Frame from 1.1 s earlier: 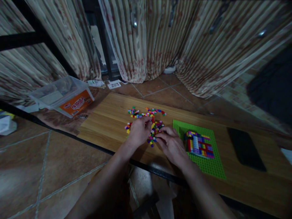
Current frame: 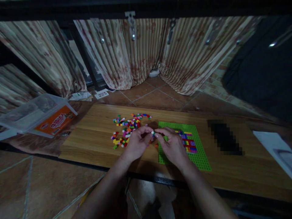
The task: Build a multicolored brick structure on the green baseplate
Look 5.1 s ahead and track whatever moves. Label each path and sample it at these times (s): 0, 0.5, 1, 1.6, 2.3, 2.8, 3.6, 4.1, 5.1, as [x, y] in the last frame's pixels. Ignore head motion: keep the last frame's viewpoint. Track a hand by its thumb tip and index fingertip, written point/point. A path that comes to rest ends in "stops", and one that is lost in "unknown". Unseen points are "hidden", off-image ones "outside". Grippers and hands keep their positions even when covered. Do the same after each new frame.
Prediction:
small white brick: [152, 133] [157, 133] [165, 143] [174, 148] [174, 149] [168, 140] [173, 134] [174, 139] [174, 138]
small blue brick: [153, 137] [158, 137] [165, 146] hidden hidden [168, 143] [166, 140] hidden hidden
small dark green brick: [154, 132] [161, 133] [177, 136] [177, 135] [178, 136] hidden hidden hidden hidden
left hand: [154, 135]/[155, 135] [158, 136]/[158, 136] [165, 145]/[169, 138] [173, 150]/[177, 140] [173, 150]/[178, 140] [167, 143]/[169, 134] [165, 141]/[165, 134] [168, 146]/[172, 139] [170, 149]/[176, 143]
right hand: [157, 134]/[154, 133] [164, 133]/[161, 134] [179, 136]/[178, 135] [179, 138]/[177, 136] [180, 137]/[178, 135] [179, 133]/[177, 132] [175, 134]/[172, 135] [176, 139]/[174, 140] [176, 136]/[176, 137]

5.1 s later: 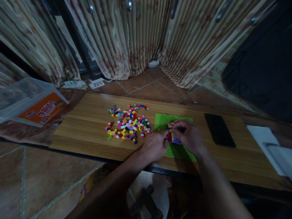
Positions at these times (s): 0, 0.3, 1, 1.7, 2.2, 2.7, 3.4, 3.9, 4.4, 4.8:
small blue brick: hidden hidden hidden [165, 130] [167, 131] [171, 131] [171, 130] [171, 130] hidden hidden
left hand: [166, 141]/[172, 135] [166, 141]/[171, 134] [166, 140]/[172, 133] [163, 132]/[165, 123] [165, 132]/[167, 124] [167, 137]/[170, 133] [168, 139]/[171, 135] [168, 139]/[170, 135] [141, 119]/[144, 117] [133, 115]/[133, 115]
right hand: [172, 128]/[172, 128] [173, 128]/[172, 128] [173, 128]/[171, 127] [170, 130]/[168, 129] [171, 131]/[169, 132] [175, 132]/[173, 131] [174, 128]/[175, 129] [173, 128]/[174, 130] [184, 119]/[184, 122] [179, 118]/[179, 121]

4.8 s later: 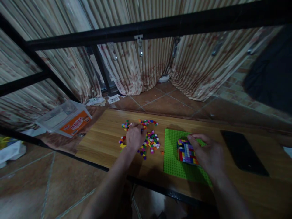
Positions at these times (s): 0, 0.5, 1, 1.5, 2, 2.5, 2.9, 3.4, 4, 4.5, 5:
left hand: [144, 130]/[144, 130] [144, 132]/[143, 132] [146, 134]/[146, 134] [146, 133]/[147, 137] [142, 136]/[144, 136] [141, 135]/[144, 132] [143, 134]/[146, 133] [165, 150]/[170, 150] [177, 162]/[183, 156] [178, 162]/[181, 159] [179, 162]/[182, 159]
right hand: [189, 136]/[189, 139] [191, 135]/[190, 138] [188, 134]/[187, 137] [159, 140]/[157, 139] [159, 142]/[153, 139] [155, 143]/[152, 142] [158, 140]/[156, 138] [186, 144]/[185, 140] [186, 154]/[183, 153] [187, 153]/[181, 152] [188, 152]/[186, 151]

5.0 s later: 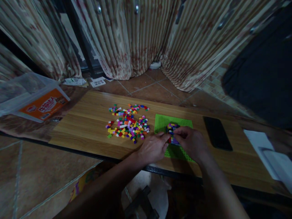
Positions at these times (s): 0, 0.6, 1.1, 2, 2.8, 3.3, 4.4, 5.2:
left hand: [167, 144]/[170, 141] [168, 145]/[170, 141] [163, 140]/[167, 137] [153, 135]/[154, 136] [163, 133]/[166, 135] [169, 135]/[173, 137] [169, 136]/[170, 137] [145, 122]/[147, 119]
right hand: [176, 135]/[174, 134] [175, 134]/[173, 134] [175, 134]/[173, 134] [175, 127]/[173, 130] [179, 126]/[176, 128] [179, 127]/[176, 128] [173, 133]/[171, 133] [173, 129]/[171, 132]

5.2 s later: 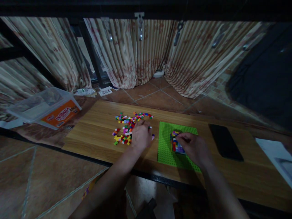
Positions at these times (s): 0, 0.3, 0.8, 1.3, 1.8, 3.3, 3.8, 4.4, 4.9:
left hand: [150, 129]/[151, 127] [147, 128]/[149, 129] [169, 143]/[172, 143] [174, 147]/[176, 148] [174, 146]/[178, 145] [175, 146]/[179, 143] [155, 136]/[153, 131] [164, 140]/[166, 141] [173, 145]/[175, 145]
right hand: [178, 137]/[176, 140] [178, 137]/[176, 139] [182, 133]/[179, 135] [181, 133]/[178, 135] [181, 135]/[178, 136] [181, 143]/[178, 141] [182, 139]/[179, 141] [183, 136]/[180, 137] [183, 136]/[179, 137]

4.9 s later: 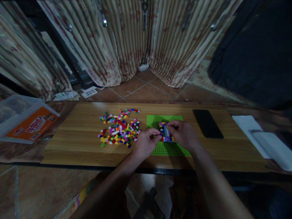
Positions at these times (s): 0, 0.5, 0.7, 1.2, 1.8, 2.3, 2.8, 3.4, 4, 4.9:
small pink brick: hidden hidden hidden hidden hidden hidden [135, 140] [147, 130] [166, 132] [164, 138]
left hand: [160, 136]/[162, 136] [161, 137]/[162, 137] [161, 137]/[162, 138] [160, 137]/[162, 138] [160, 138]/[163, 140] [138, 123]/[140, 123] [131, 123]/[133, 122] [144, 128]/[146, 129] [154, 136]/[157, 138] [161, 143]/[167, 142]
right hand: [168, 126]/[165, 128] [167, 127]/[165, 129] [165, 131]/[164, 131] [164, 133]/[164, 133] [163, 134]/[164, 134] [148, 135]/[147, 138] [136, 143]/[137, 142] [148, 132]/[144, 130] [166, 133]/[162, 133] [167, 137]/[166, 138]

